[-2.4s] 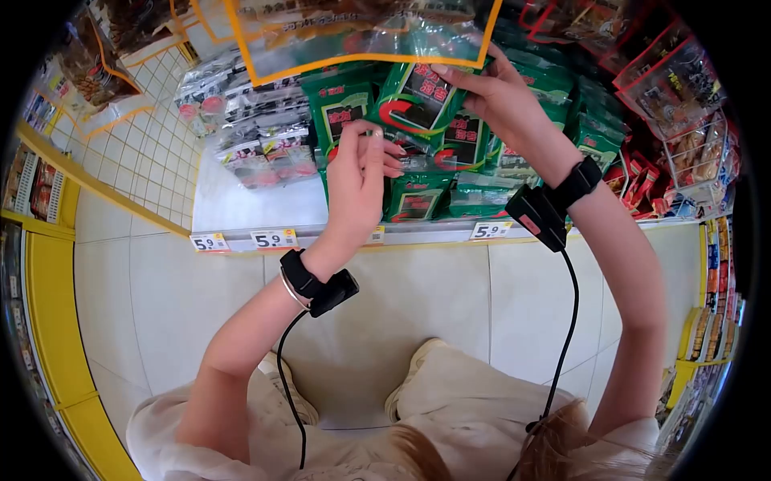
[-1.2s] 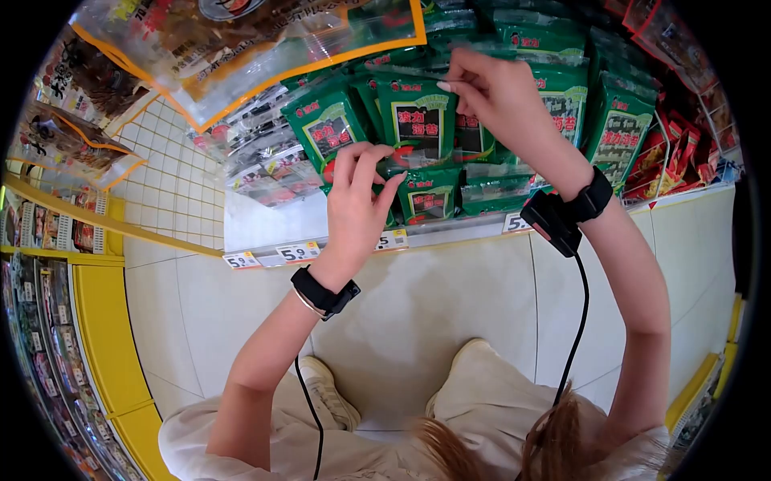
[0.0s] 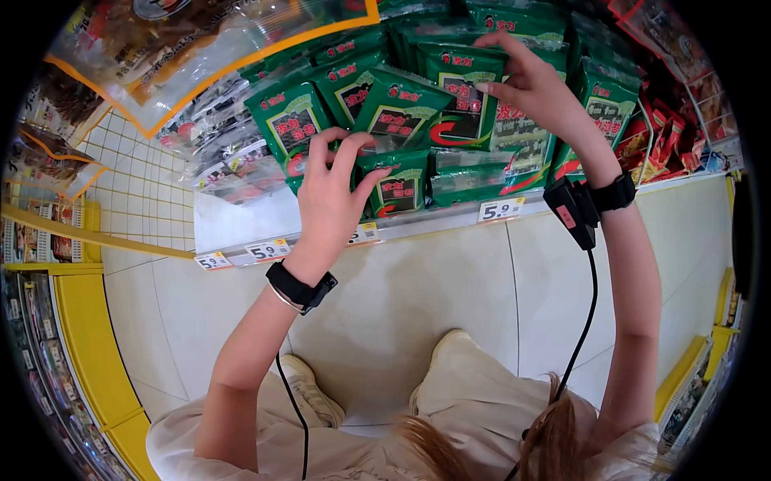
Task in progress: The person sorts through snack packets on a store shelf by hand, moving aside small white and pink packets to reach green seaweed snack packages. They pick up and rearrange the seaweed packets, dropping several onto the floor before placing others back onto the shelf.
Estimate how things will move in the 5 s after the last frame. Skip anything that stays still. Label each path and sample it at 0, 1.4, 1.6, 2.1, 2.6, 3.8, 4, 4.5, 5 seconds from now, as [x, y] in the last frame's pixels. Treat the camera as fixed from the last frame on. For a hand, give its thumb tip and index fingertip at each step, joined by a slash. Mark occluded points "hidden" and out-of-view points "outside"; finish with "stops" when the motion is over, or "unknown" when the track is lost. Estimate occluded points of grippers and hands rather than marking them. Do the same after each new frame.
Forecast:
green seaweed snack packet: [398, 113] [382, 103] [365, 89] stops
green seaweed snack packet: [396, 186] [396, 186] [396, 186] [396, 186] [396, 186] [382, 195] stops
left hand: [382, 168]/[368, 140] [376, 163]/[346, 116] [374, 165]/[356, 118] [324, 138]/[301, 106] [291, 68]/[252, 45] [276, 25]/[267, 5] [283, 17]/[275, 3] [290, 24]/[276, 10] [247, 31]/[235, 22]
right hand: [480, 86]/[476, 43] [389, 67]/[378, 46] [398, 45]/[385, 26] [395, 113]/[394, 111] [397, 125]/[404, 117] [404, 203]/[420, 198] [413, 199]/[423, 196] stops

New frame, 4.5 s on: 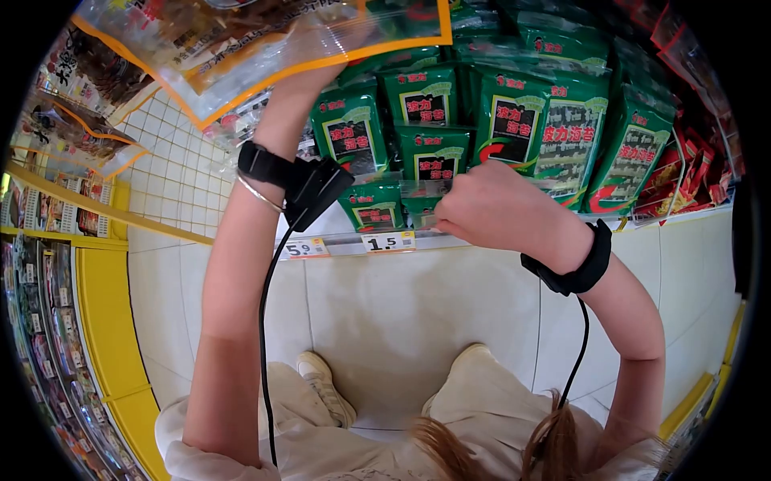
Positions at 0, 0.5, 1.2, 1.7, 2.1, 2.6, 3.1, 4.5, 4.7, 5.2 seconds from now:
green seaweed snack packet: hidden [316, 65] [481, 152] [468, 145] [440, 162] [426, 155] [343, 103] [356, 138] [349, 146] [310, 179]
green seaweed snack packet: [424, 206] [424, 206] [426, 215] [427, 216] [425, 217] [422, 213] [427, 200] [429, 231] [426, 234] [429, 226]
green seaweed snack packet: [435, 156] [435, 156] [435, 156] [435, 156] [435, 156] [435, 156] [435, 156] [435, 156] [435, 156] [418, 182]
left hand: [344, 28]/[329, 12] [304, 32]/[291, 21] [456, 156]/[457, 103] [463, 120]/[466, 76] [431, 157]/[428, 118] [410, 142]/[398, 109] [314, 96]/[286, 67] [335, 125]/[316, 90] [325, 136]/[305, 99] [282, 171]/[261, 135]
right hand: [457, 213]/[467, 212] [456, 219]/[469, 215] [458, 224]/[474, 217] [465, 225]/[472, 224] [460, 225]/[462, 221] [462, 216]/[463, 219] [453, 197]/[438, 189] [432, 223]/[400, 206] [431, 215]/[398, 204] [434, 214]/[432, 212]

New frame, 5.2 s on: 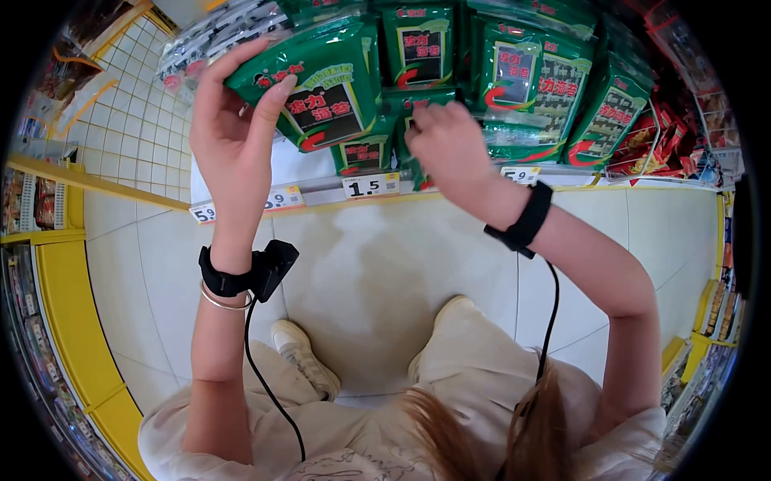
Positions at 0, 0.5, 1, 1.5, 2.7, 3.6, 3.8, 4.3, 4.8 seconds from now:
green seaweed snack packet: [317, 90] [285, 109] [288, 111] [300, 128] [391, 154] [413, 140] [415, 136] [420, 139] [425, 144]
green seaweed snack packet: [424, 162] [411, 145] [408, 149] [412, 134] [427, 112] stops
green seaweed snack packet: [424, 108] [413, 105] [420, 98] [438, 77] stops
left hand: [284, 80]/[263, 40] [251, 101]/[228, 64] [264, 105]/[241, 69] [277, 120]/[259, 86] [359, 156]/[354, 125] [393, 147]/[394, 128] [403, 145]/[411, 130] [416, 150]/[437, 134] [407, 159]/[407, 138]
right hand: [425, 153]/[423, 151] [426, 116]/[418, 98] [427, 131]/[393, 106] [428, 129]/[393, 123] [422, 155]/[415, 149] [421, 168]/[429, 150] [433, 148]/[443, 127] [446, 136]/[446, 123] [451, 138]/[448, 122]

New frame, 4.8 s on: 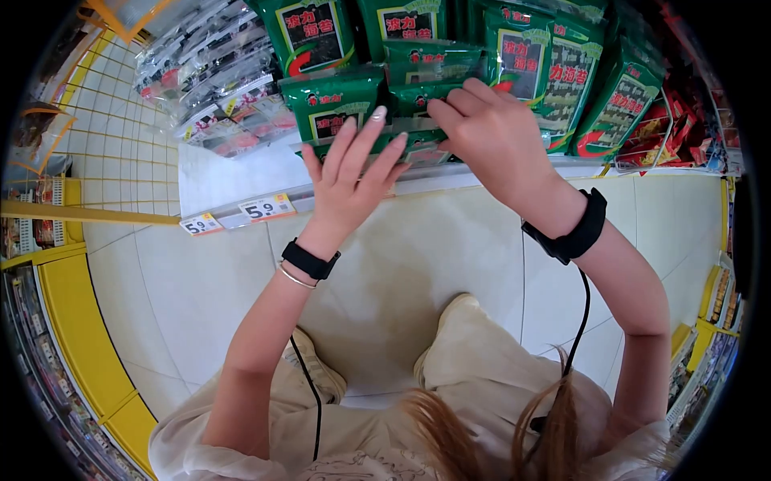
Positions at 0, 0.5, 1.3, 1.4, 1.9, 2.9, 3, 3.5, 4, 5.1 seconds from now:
green seaweed snack packet: hidden hidden hidden hidden hidden hidden hidden outside [280, 13] [311, 102]
green seaweed snack packet: [419, 106] [417, 110] [414, 126] [413, 126] [422, 128] [425, 123] stops
green seaweed snack packet: [434, 64] [434, 64] [413, 90] [410, 92] [413, 96] [431, 88] [431, 88] [431, 88] [431, 88] hidden
left hand: [403, 159]/[401, 139] [371, 169]/[344, 140] [325, 107]/[306, 66] [320, 99]/[322, 66] [333, 154]/[331, 135] [363, 187]/[322, 100] [342, 161]/[300, 86] outside [244, 28]/[248, 23] [292, 131]/[316, 139]
right hand: [452, 136]/[448, 119] [446, 140]/[443, 131] [441, 113]/[439, 98] [442, 110]/[433, 90] [438, 94]/[427, 67] outside outside outside outside [324, 90]/[311, 57]

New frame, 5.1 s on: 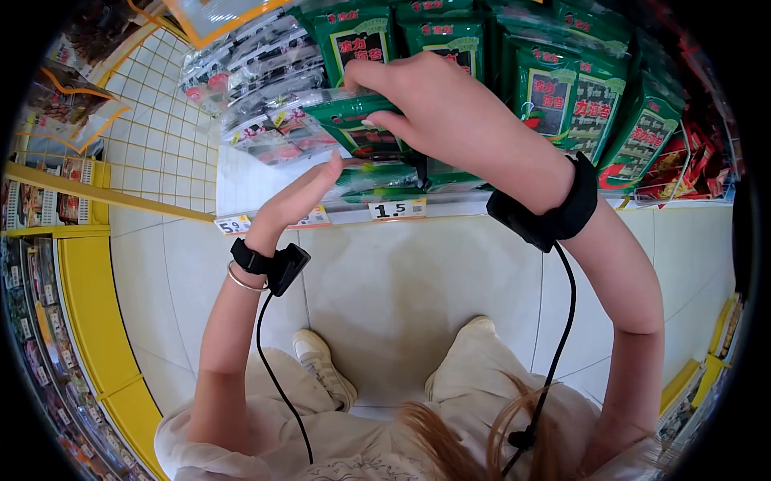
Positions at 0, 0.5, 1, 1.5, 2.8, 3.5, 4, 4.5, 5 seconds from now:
green seaweed snack packet: hidden hidden hidden hidden [450, 138] [477, 124] stops
green seaweed snack packet: [378, 183] [385, 207] [384, 203] [384, 199] [400, 164] stops
left hand: [339, 149]/[357, 158] [359, 195]/[365, 156] [374, 199]/[346, 168] [408, 234]/[408, 203] [410, 184]/[394, 113] [482, 183]/[479, 104] [478, 183]/[476, 108] [492, 186]/[483, 108] [489, 158]/[479, 79]
right hand: [374, 117]/[364, 86] [380, 126]/[371, 103] [389, 147]/[376, 138] [392, 156]/[389, 150] [483, 135]/[456, 109] [540, 98]/[538, 93] [575, 101]/[571, 94] [577, 108]/[575, 98] [562, 118]/[561, 107]

